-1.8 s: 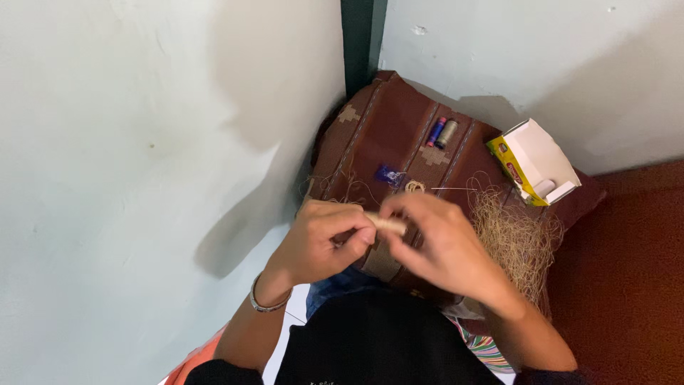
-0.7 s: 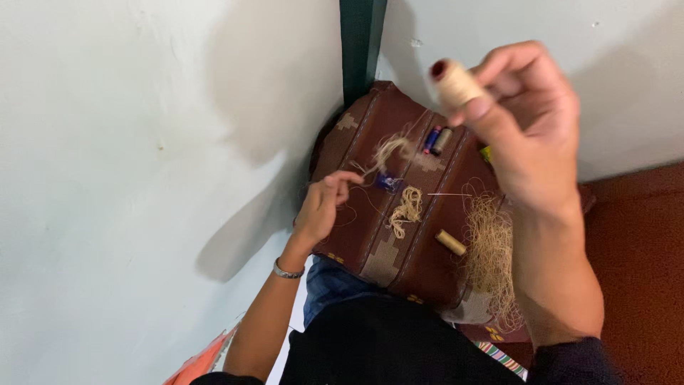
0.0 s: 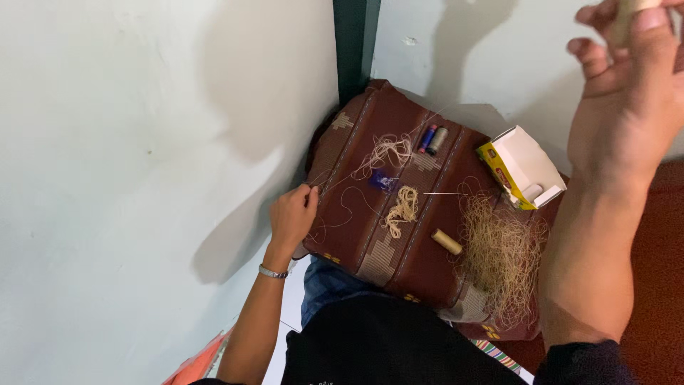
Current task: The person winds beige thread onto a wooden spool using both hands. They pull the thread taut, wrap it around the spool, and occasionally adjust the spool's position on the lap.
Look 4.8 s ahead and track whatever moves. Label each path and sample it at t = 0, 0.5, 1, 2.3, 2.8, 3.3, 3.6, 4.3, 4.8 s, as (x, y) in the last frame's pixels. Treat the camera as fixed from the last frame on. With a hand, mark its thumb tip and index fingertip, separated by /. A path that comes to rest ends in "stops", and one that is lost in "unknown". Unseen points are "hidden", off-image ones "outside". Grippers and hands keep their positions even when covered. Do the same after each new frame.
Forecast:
beige thread spool with red core: (635, 15) hidden hidden (376, 206) (376, 229) (381, 217) (383, 199) (506, 95) (514, 116)
tangled strand of beige thread: (389, 151) (395, 157) (394, 132) (369, 182) (366, 206) (375, 191) (380, 182) (390, 165) (374, 169)
left hand: (316, 188)/(308, 198) (312, 188)/(305, 198) (316, 187)/(310, 193) (363, 158)/(360, 164) (365, 186)/(357, 191) (366, 202)/(360, 207) (364, 194)/(366, 187) (322, 175)/(314, 198) (282, 164)/(282, 192)
right hand: (642, 36)/(632, 26) (660, 13)/outside outside (386, 210)/(379, 194) (386, 233)/(380, 217) (382, 222)/(381, 205) (390, 211)/(391, 188) (520, 98)/(508, 106) (526, 121)/(525, 116)

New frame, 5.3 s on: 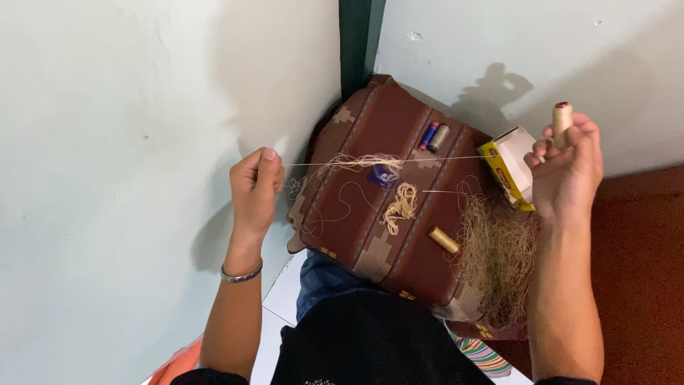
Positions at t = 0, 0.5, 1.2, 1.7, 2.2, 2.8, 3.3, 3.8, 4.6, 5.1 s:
beige thread spool with red core: (562, 124) (610, 127) (675, 105) (676, 100) (676, 95) (588, 147) (521, 149) (481, 146) (540, 139) (598, 144)
tangled strand of beige thread: (372, 164) (402, 163) (432, 158) (445, 145) (445, 141) (450, 143) (448, 141) (442, 145) (453, 122) (484, 130)
left hand: (270, 151)/(268, 182) (262, 146)/(271, 170) (281, 170)/(284, 179) (298, 136)/(305, 145) (368, 142)/(366, 126) (402, 140)/(399, 137) (395, 106)/(391, 103) (403, 150)/(398, 147) (367, 116)/(364, 114) (328, 127)/(325, 127)
right hand: (568, 130)/(568, 122) (617, 137)/(614, 119) outside/(663, 112) outside/(675, 86) (683, 108)/(677, 88) (559, 138)/(563, 138) (504, 144)/(503, 137) (480, 148)/(482, 134) (527, 129)/(532, 126) (587, 127)/(581, 129)

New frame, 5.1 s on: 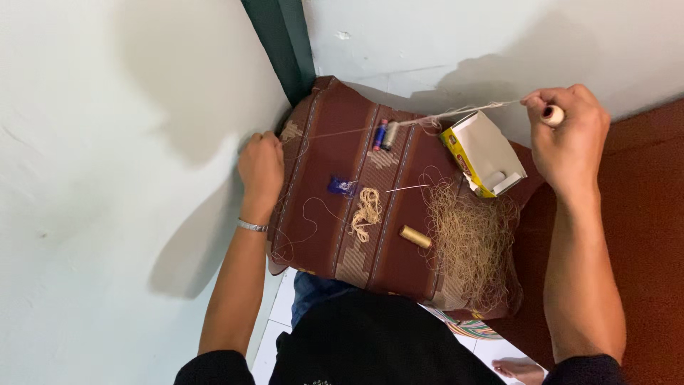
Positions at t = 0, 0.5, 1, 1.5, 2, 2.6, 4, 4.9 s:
beige thread spool with red core: (550, 115) (496, 98) (511, 72) (556, 96) (615, 93) (573, 86) (541, 97) (602, 101)
tangled strand of beige thread: (433, 119) (435, 121) (400, 118) (367, 118) (371, 126) (365, 142) (428, 107) (451, 96)
left hand: (278, 142)/(275, 143) (337, 142)/(330, 116) (350, 141)/(349, 157) (266, 122)/(276, 142) (260, 133)/(270, 148) (297, 151)/(295, 141) (338, 119)/(336, 136) (288, 109)/(298, 131)
right hand: (536, 100)/(530, 102) (468, 78)/(461, 80) (479, 51)/(469, 57) (534, 83)/(528, 87) (595, 81)/(585, 80) (537, 63)/(528, 71) (512, 81)/(504, 87) (579, 89)/(569, 92)

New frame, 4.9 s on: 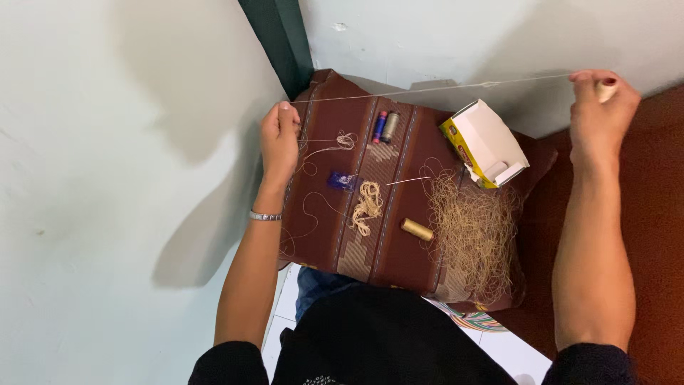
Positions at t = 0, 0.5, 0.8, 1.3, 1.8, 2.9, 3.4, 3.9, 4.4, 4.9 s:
beige thread spool with red core: (606, 90) (658, 91) (670, 93) (672, 98) (670, 73) (566, 67) (431, 175) (424, 172) (420, 177) (425, 178)
tangled strand of beige thread: (449, 88) (459, 88) (454, 90) (454, 92) (421, 115) (406, 139) (385, 152) (389, 149) (384, 149) (385, 154)
left hand: (284, 104)/(295, 125) (265, 102)/(278, 120) (251, 107)/(266, 120) (247, 110)/(261, 121) (330, 113)/(335, 106) (385, 138)/(393, 132) (380, 144)/(381, 133) (386, 147)/(382, 132) (382, 149)/(376, 136) (380, 151)/(375, 140)
right hand: (582, 78)/(572, 81) (633, 81)/(626, 79) (653, 86)/(643, 79) (656, 86)/(647, 80) (646, 56)/(631, 57) (530, 36)/(520, 26) (394, 160)/(400, 144) (395, 151)/(401, 145) (387, 161)/(394, 142) (392, 158)/(394, 157)

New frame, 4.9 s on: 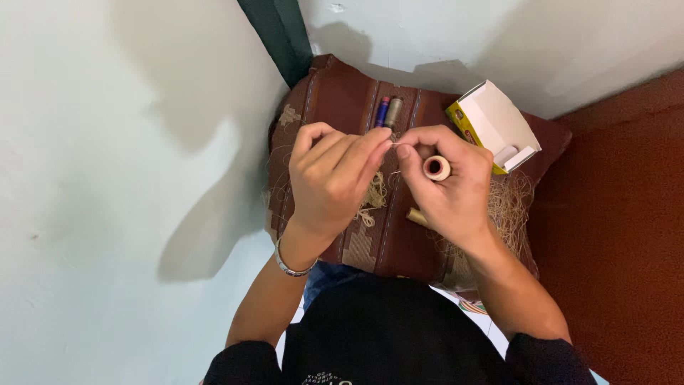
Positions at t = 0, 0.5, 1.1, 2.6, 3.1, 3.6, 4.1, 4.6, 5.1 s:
beige thread spool with red core: (436, 168) (459, 151) (448, 159) (442, 168) (438, 176) (432, 177) (436, 176) (428, 188) (417, 195)
tangled strand of beige thread: (394, 143) (405, 141) (396, 158) (389, 161) (390, 163) (389, 168) (382, 171) (380, 183) (383, 188)
left hand: (390, 140)/(385, 128) (355, 133)/(354, 117) (390, 161)/(388, 145) (382, 161)/(372, 154) (390, 168)/(379, 158) (390, 171)/(377, 163) (371, 179)/(365, 170) (376, 188)/(370, 177) (380, 192)/(374, 182)
right hand: (401, 147)/(403, 146) (414, 137)/(413, 137) (408, 153)/(403, 153) (399, 154)/(405, 155) (395, 161)/(401, 160) (393, 167)/(398, 165) (396, 167)/(405, 162) (386, 185)/(391, 173) (386, 190)/(395, 178)

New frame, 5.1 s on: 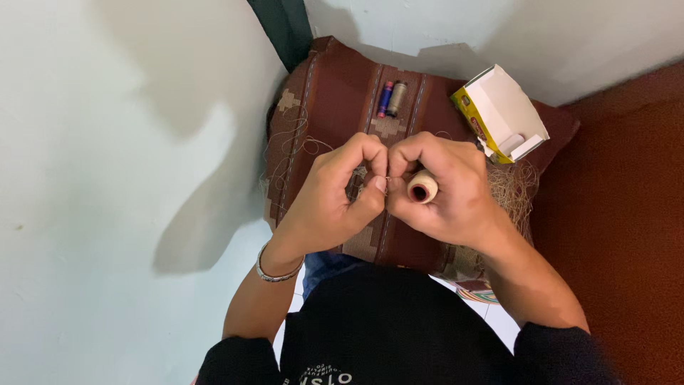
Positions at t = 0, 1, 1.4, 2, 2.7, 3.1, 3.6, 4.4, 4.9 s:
beige thread spool with red core: (422, 187) (431, 188) (430, 190) (424, 188) (445, 177) (442, 178) (442, 179) (429, 182) (441, 177)
left hand: (384, 184)/(377, 174) (371, 183)/(367, 178) (380, 184)/(372, 176) (382, 187)/(375, 176) (371, 178)/(363, 176) (394, 189)/(387, 172) (394, 187)/(389, 174) (370, 191)/(367, 186) (355, 181)/(353, 175)
right hand: (389, 182)/(400, 169) (394, 183)/(397, 164) (386, 184)/(395, 173) (391, 183)/(399, 177) (413, 179)/(416, 175) (409, 181)/(412, 177) (405, 184)/(409, 179) (400, 174)/(402, 180) (401, 177)/(406, 172)

